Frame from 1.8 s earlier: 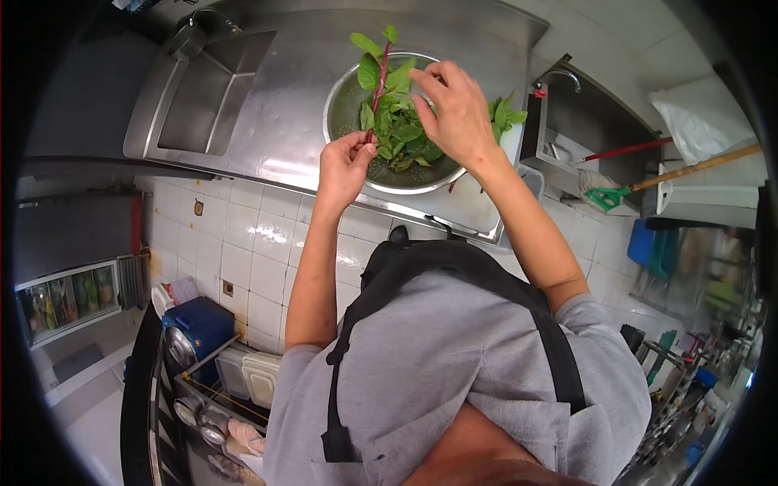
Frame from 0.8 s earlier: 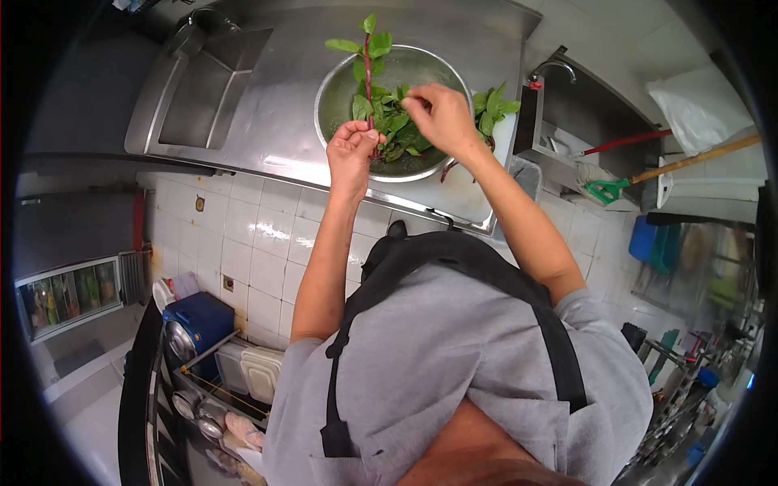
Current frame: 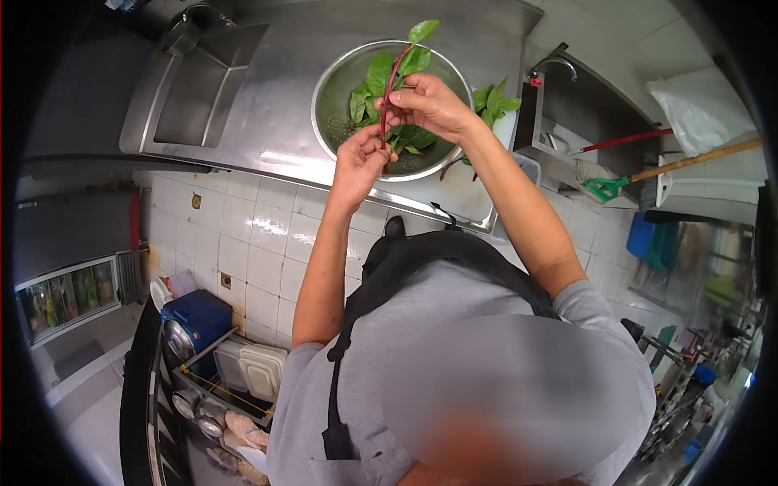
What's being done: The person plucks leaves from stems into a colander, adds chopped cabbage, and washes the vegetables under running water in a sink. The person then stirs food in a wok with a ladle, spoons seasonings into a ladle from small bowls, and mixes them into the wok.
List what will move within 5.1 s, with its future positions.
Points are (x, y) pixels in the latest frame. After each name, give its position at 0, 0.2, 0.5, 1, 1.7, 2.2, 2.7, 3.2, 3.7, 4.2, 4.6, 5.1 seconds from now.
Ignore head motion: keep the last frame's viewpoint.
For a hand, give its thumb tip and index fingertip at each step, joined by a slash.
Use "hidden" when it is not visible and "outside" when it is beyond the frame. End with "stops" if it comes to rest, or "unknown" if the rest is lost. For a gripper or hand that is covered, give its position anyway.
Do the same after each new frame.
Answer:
red-stemmed leafy sprig: (389, 90) (380, 110) (363, 118) (360, 130) (347, 146) (404, 121) hidden hidden hidden hidden hidden hidden
red-stemmed leafy sprig: hidden hidden hidden hidden hidden (499, 106) (489, 116) (439, 83) (370, 89) (347, 91) (350, 91) (352, 100)
left hand: (386, 146)/(390, 130) (390, 129)/(394, 127) (366, 136)/(367, 140) (360, 144)/(360, 149) (355, 152)/(358, 155) (411, 127)/(410, 125) (488, 157)/(481, 151) (436, 126)/(437, 114) (368, 127)/(362, 109) (349, 139)/(356, 118) (343, 128)/(353, 127) (342, 134)/(353, 134)
right hand: (392, 95)/(385, 97) (386, 113)/(395, 109) (410, 110)/(417, 109) (376, 101)/(384, 94) (375, 108)/(368, 96) (427, 110)/(421, 104) (527, 165)/(527, 155) (454, 116)/(452, 82) (379, 118)/(374, 112) (370, 105)/(368, 95) (357, 115)/(358, 99) (380, 111)/(383, 103)

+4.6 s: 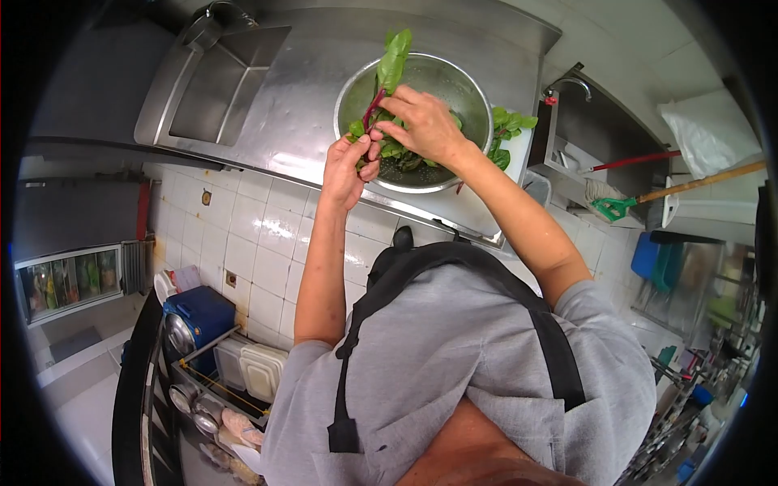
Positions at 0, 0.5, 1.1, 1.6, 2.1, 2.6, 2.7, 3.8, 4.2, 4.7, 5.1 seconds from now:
red-stemmed leafy sprig: (376, 102) (377, 111) (384, 114) (382, 114) (382, 120) (392, 117) (395, 115) (391, 117) (390, 125) (369, 143) (403, 159)
left hand: (367, 138)/(377, 138) (365, 143)/(377, 145) (371, 144)/(379, 147) (371, 147)/(380, 149) (363, 146)/(362, 152) (370, 148)/(368, 147) (374, 148)/(377, 149) (378, 153)/(391, 156) (382, 149)/(392, 154) (353, 168)/(361, 171) (383, 177)/(381, 177)
right hand: (382, 126)/(384, 110) (404, 124)/(406, 116) (407, 120)/(405, 113) (381, 138)/(380, 135) (397, 121)/(397, 112) (414, 104)/(419, 100) (411, 106)/(415, 103) (405, 107)/(412, 103) (404, 118)/(409, 125) (401, 118)/(387, 110) (424, 115)/(427, 117)

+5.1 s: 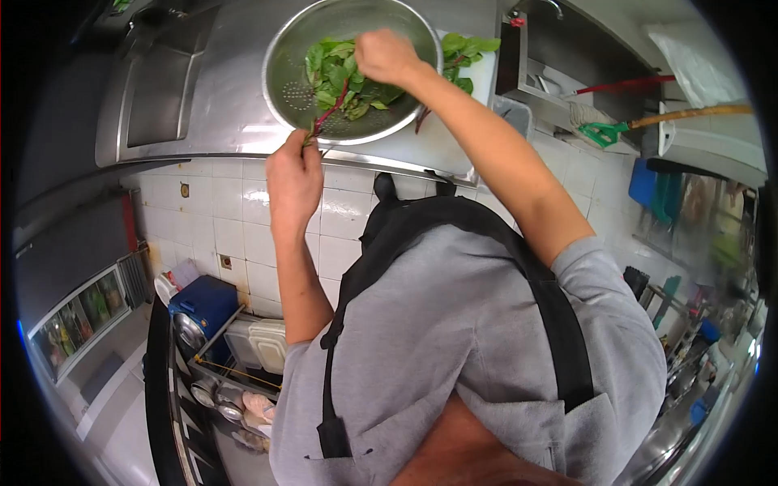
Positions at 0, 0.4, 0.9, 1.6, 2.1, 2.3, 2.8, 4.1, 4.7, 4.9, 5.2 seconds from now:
red-stemmed leafy sprig: (331, 112) (486, 119) hidden hidden hidden hidden hidden hidden hidden hidden hidden
long red-stemmed leafy sprig: hidden (460, 80) (445, 73) (305, 36) (245, 62) (245, 58) (271, 47) (305, 63) (320, 80) (310, 91) (301, 93)
left hand: (311, 137)/(311, 136) (478, 135)/(466, 128) (426, 119)/(424, 114) (339, 95)/(342, 89) (271, 111)/(275, 101) (268, 102)/(272, 93) (281, 106)/(281, 105) (314, 91)/(316, 101) (320, 85)/(327, 86) (308, 95)/(313, 97) (297, 99)/(298, 100)
right hand: (357, 56)/(363, 58) (480, 44)/(473, 33) (518, 148)/(515, 139) (352, 91)/(349, 84) (293, 90)/(286, 75) (292, 102)/(292, 94) (317, 61)/(314, 48) (347, 66)/(358, 62) (318, 81)/(329, 84) (351, 67)/(360, 64) (334, 63)/(339, 58)

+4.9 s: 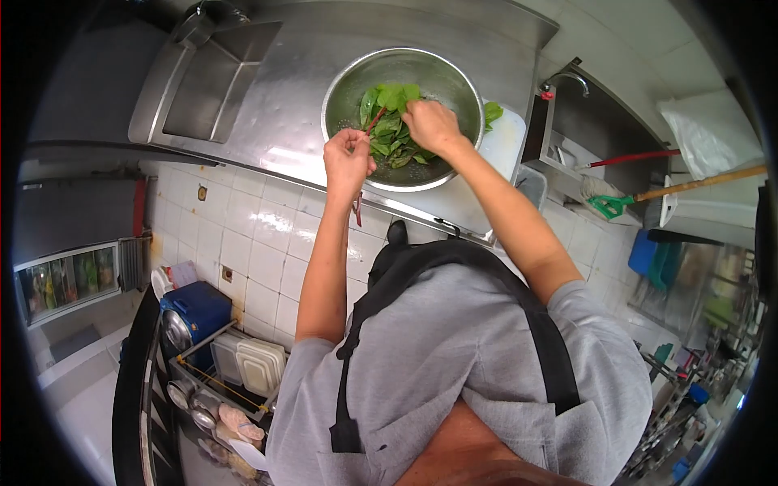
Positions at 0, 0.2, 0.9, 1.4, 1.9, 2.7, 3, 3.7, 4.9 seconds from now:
long red-stemmed leafy sprig: (367, 134) (361, 133) (358, 139) (360, 145) (461, 128) hidden hidden hidden hidden
forked red-stemmed leafy sprig: hidden hidden hidden hidden hidden (483, 146) (498, 122) (359, 103) (363, 114)
left hand: (367, 137)/(369, 139) (358, 138)/(358, 139) (355, 143)/(361, 149) (355, 150)/(362, 157) (457, 136)/(455, 131) (473, 182)/(468, 159) (493, 158)/(478, 129) (358, 141)/(332, 110) (331, 140)/(337, 134)
right hand: (406, 119)/(413, 118) (398, 114)/(402, 111) (409, 115)/(399, 108) (404, 123)/(398, 115) (479, 119)/(467, 121) (515, 177)/(515, 162) (509, 150)/(514, 128) (378, 120)/(375, 103) (404, 121)/(412, 107)

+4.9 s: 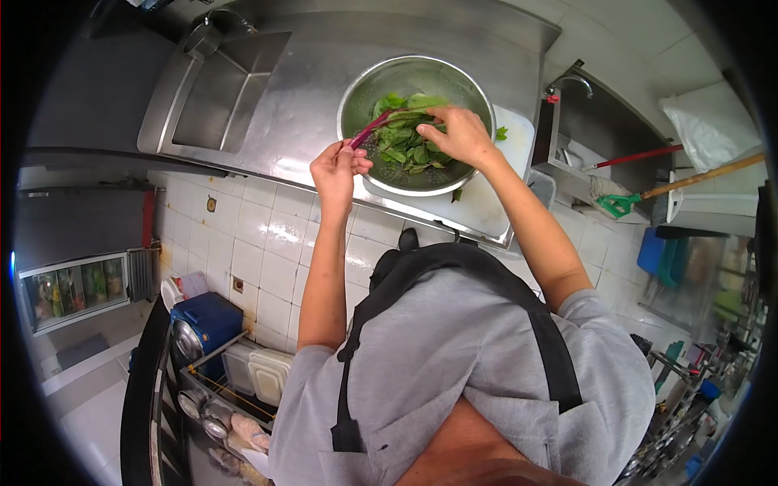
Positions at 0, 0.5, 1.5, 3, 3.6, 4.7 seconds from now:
forked red-stemmed leafy sprig: (381, 120) (399, 109) (392, 109) (397, 104) (387, 118) (402, 127)
left hand: (350, 146)/(355, 141) (399, 146)/(406, 146) (395, 142)/(397, 144) (388, 143)/(399, 149) (380, 144)/(386, 153) (385, 158)/(391, 165)
right hand: (420, 127)/(427, 113) (406, 126)/(408, 120) (410, 124)/(408, 116) (402, 126)/(398, 114) (432, 122)/(434, 111) (418, 107)/(418, 102)

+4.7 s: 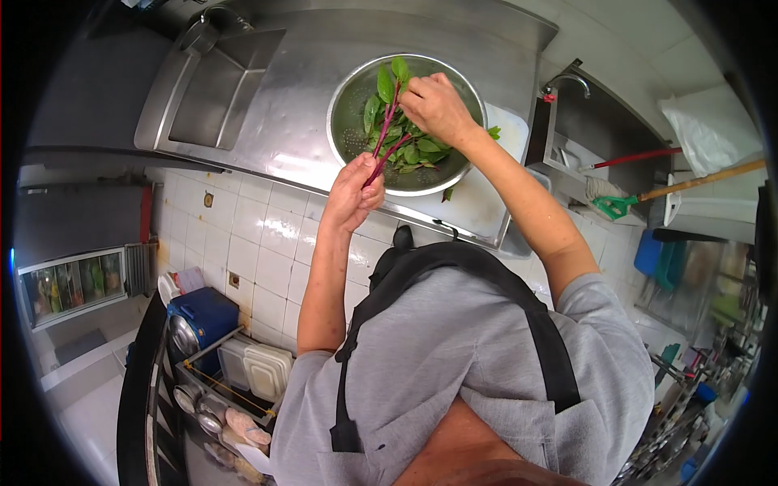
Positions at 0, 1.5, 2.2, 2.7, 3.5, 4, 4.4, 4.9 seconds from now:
forked red-stemmed leafy sprig: (388, 128) (396, 157) hidden hidden hidden hidden hidden hidden
small red-stemmed leafy sprig: (492, 134) (492, 134) (476, 149) (500, 128) (373, 90) (366, 102) (374, 106) (385, 125)
left hand: (370, 158)/(376, 166) (382, 182)/(373, 182) (451, 187)/(448, 172) (485, 179)/(485, 171) (372, 140)/(371, 137) (359, 146)/(364, 138) (364, 160)/(364, 153) (369, 163)/(366, 160)
right hand: (405, 106)/(405, 102) (422, 110)/(425, 110) (516, 185)/(514, 176) (501, 153)/(492, 144) (380, 138)/(382, 134) (365, 117)/(371, 121) (405, 119)/(411, 117) (395, 112)/(404, 111)

